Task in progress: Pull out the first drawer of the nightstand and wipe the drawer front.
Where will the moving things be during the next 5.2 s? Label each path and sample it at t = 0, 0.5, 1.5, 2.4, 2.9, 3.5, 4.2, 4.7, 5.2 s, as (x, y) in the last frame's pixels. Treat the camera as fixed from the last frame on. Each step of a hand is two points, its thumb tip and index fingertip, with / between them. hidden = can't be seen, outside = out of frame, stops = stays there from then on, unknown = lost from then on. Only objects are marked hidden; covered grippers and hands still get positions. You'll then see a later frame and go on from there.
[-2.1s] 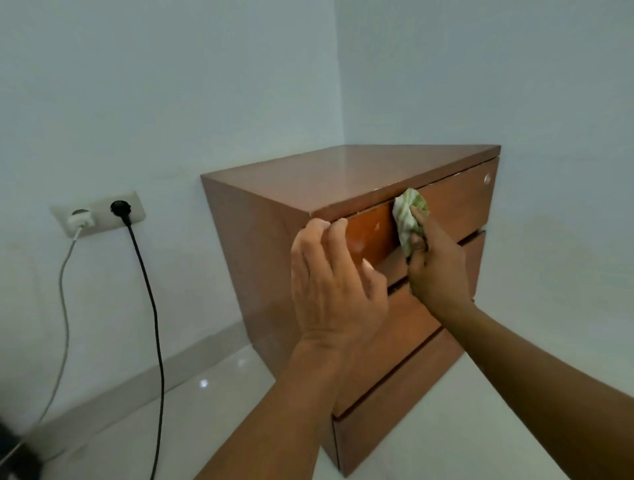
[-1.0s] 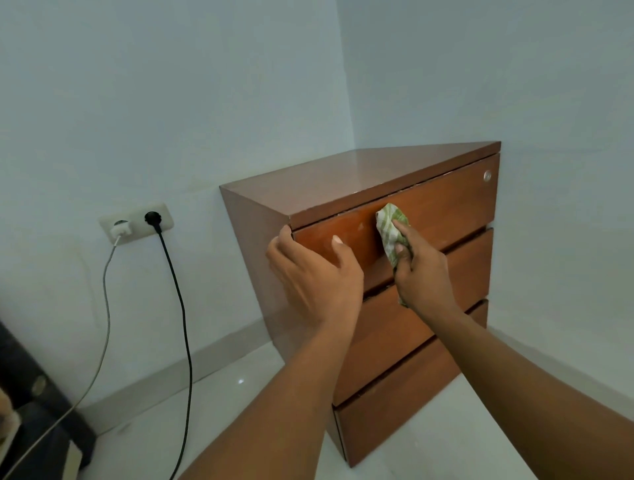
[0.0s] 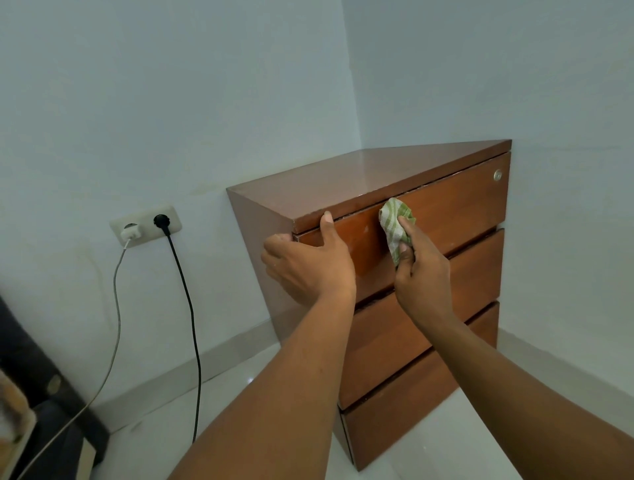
green and white striped cloth: (395, 226) (392, 227) (395, 220) (407, 216) (425, 197) (399, 190) (410, 220) (470, 184) (513, 162)
wooden drawer with round lock: (420, 221) (420, 221) (423, 217) (437, 219) (458, 222) (484, 238) (490, 238) (472, 239) (472, 239)
left hand: (325, 211)/(293, 233) (325, 210)/(294, 230) (318, 205)/(299, 234) (357, 247)/(313, 204) (377, 237)/(330, 204) (400, 264)/(349, 196) (409, 277)/(383, 199) (454, 263)/(441, 196) (507, 226)/(487, 179)
right hand: (405, 244)/(405, 219) (404, 247)/(402, 221) (408, 240)/(408, 213) (417, 237)/(416, 211) (431, 228)/(437, 198) (423, 211)/(412, 179) (430, 221)/(407, 208) (489, 191)/(474, 183) (535, 168)/(521, 163)

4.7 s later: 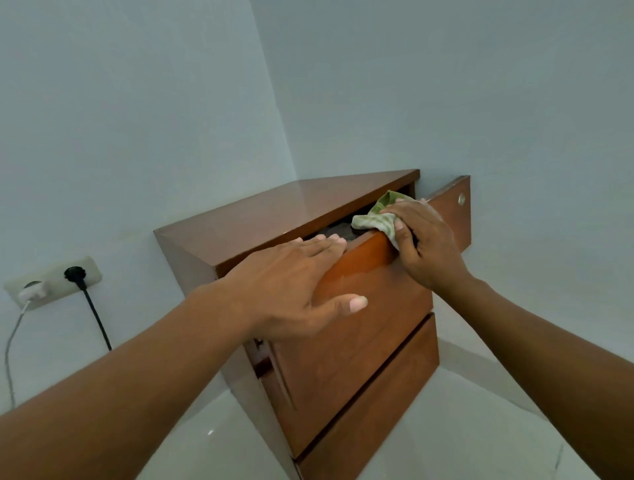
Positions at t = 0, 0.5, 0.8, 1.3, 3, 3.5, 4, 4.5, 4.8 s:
green and white striped cloth: (382, 215) (417, 191) (454, 175) (430, 198) hidden (436, 284) (290, 299) (382, 237) (313, 221)
left hand: (362, 297)/(352, 231) (407, 256)/(393, 210) (425, 248)/(409, 204) (423, 244)/(406, 203) (389, 234)/(392, 208) (402, 229)/(391, 203) (302, 226)/(299, 209) (299, 232)/(289, 212) (300, 232)/(287, 212)
right hand: (398, 221)/(386, 213) (435, 196)/(424, 192) (463, 188)/(458, 182) (451, 198)/(443, 185) unknown

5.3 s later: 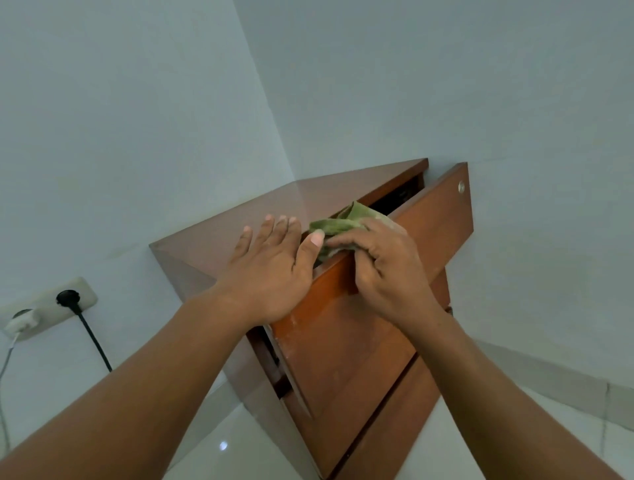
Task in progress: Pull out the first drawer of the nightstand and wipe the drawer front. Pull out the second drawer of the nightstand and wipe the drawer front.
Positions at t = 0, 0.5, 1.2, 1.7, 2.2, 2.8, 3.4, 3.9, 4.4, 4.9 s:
green and white striped cloth: (345, 224) (453, 193) (337, 270) (419, 242) (407, 218) (410, 298) (361, 308) (348, 306) (350, 304) (372, 315)
wooden drawer with round lock: (376, 282) (376, 282) (355, 257) (342, 268) stops
plain wooden drawer: (371, 381) (371, 381) (371, 381) (371, 381) (371, 381) (371, 381) (371, 381) (371, 381) (372, 362) (410, 366)
left hand: (317, 236)/(299, 215) (324, 238)/(305, 214) (310, 246)/(289, 212) (323, 251)/(285, 214) (333, 255)/(304, 211) (331, 286)/(317, 232) (328, 449)/(306, 386) (339, 434)/(306, 380) (349, 401)/(301, 351) (367, 396)/(311, 348)
right hand: (360, 241)/(329, 237) (447, 215)/(444, 197) (329, 299)/(337, 261) (419, 256)/(423, 243) (399, 231)/(410, 210) (421, 287)/(418, 280) (368, 316)/(364, 286) (344, 338)/(341, 300) (355, 332)/(347, 295) (381, 345)/(369, 309)

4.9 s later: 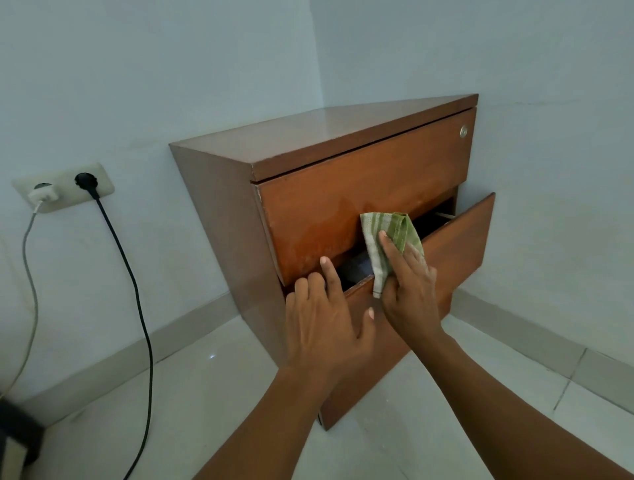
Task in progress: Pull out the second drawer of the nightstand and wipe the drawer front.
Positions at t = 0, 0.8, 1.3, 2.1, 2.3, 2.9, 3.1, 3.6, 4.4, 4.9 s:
green and white striped cloth: (386, 240) (342, 272) (376, 252) (401, 240) (429, 223) (490, 191) (469, 243) (393, 258) (452, 262) (385, 273)
plain wooden drawer: (416, 287) (417, 285) (403, 295) (403, 295) (403, 295) (403, 295) (394, 288) (386, 277) (385, 269) (385, 269)
left hand: (370, 305)/(323, 258) (332, 338)/(316, 286) (335, 337)/(312, 276) (355, 325)/(337, 266) (387, 305)/(382, 246) (425, 291)/(418, 226) (410, 271)/(408, 222) (394, 259)/(407, 218) (402, 253)/(420, 221) (395, 257)/(409, 223)
right hand: (389, 269)/(385, 234) (346, 287)/(335, 271) (391, 248)/(383, 259) (406, 249)/(398, 249) (433, 229)/(423, 233) (503, 202)/(489, 205) (492, 249)/(471, 249) (384, 276)/(391, 255) (456, 265)/(458, 258) (370, 288)/(382, 265)

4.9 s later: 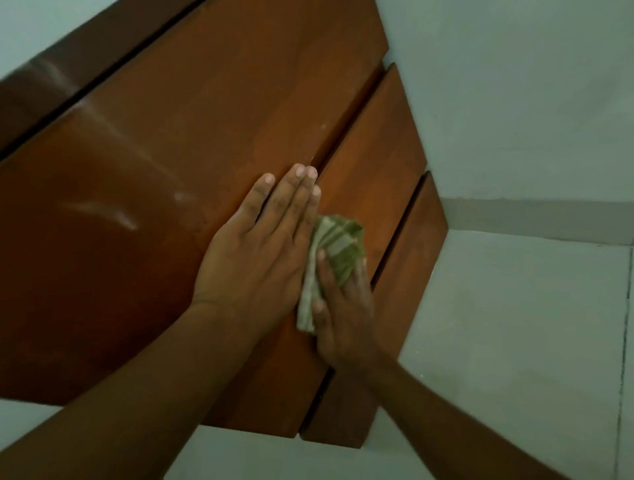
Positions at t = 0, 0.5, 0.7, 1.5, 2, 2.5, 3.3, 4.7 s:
green and white striped cloth: (332, 255) (424, 162) (395, 243) (329, 281) (364, 228) (367, 225) (303, 295) (307, 256)
plain wooden drawer: (391, 302) (391, 302) (391, 302) (391, 302) (391, 302) (391, 302) (391, 302) (397, 323)
left hand: (320, 241)/(315, 172) (320, 234)/(322, 167) (312, 248)/(317, 182) (241, 354)/(248, 275) (242, 346)/(248, 269) (247, 341)/(247, 268) (255, 341)/(249, 267) (378, 444)/(318, 390)
right hand: (319, 290)/(323, 245) (431, 170)/(425, 160) (398, 253)/(397, 231) (313, 317)/(326, 272) (350, 254)/(365, 221) (349, 255)/(366, 220) (289, 332)/(309, 285) (323, 296)/(311, 262)

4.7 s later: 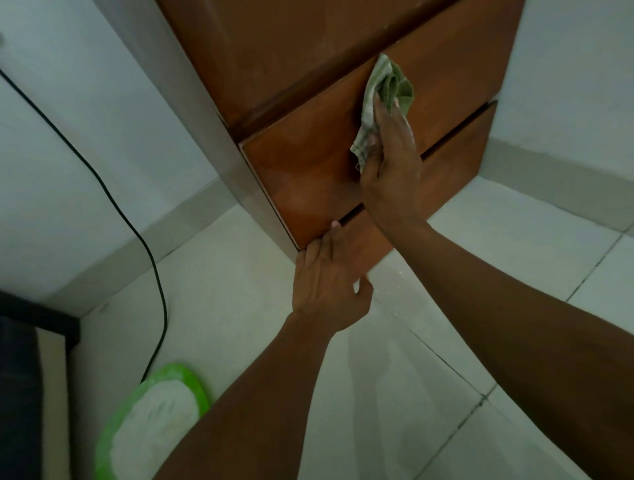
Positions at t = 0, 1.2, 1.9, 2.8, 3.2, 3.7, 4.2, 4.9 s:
green and white striped cloth: (382, 97) (384, 104) (349, 235) (397, 198) (500, 109) (462, 184) (392, 214) (428, 222)
plain wooden drawer: (416, 203) (439, 200) (440, 205) (449, 198) (449, 198) (442, 190) (433, 179) (433, 179)
left hand: (366, 275)/(333, 226) (383, 259)/(332, 203) (352, 305)/(330, 254) (372, 271)/(376, 215) (410, 229)/(422, 180) (397, 220)/(424, 175) (389, 199)/(414, 153) (391, 196)/(416, 154)
right hand: (378, 141)/(382, 106) (383, 138)/(385, 104) (367, 254)/(343, 236) (408, 214)/(394, 200) (500, 119)/(496, 109) (485, 178)/(474, 177) (369, 229)/(394, 211) (445, 221)/(434, 220)

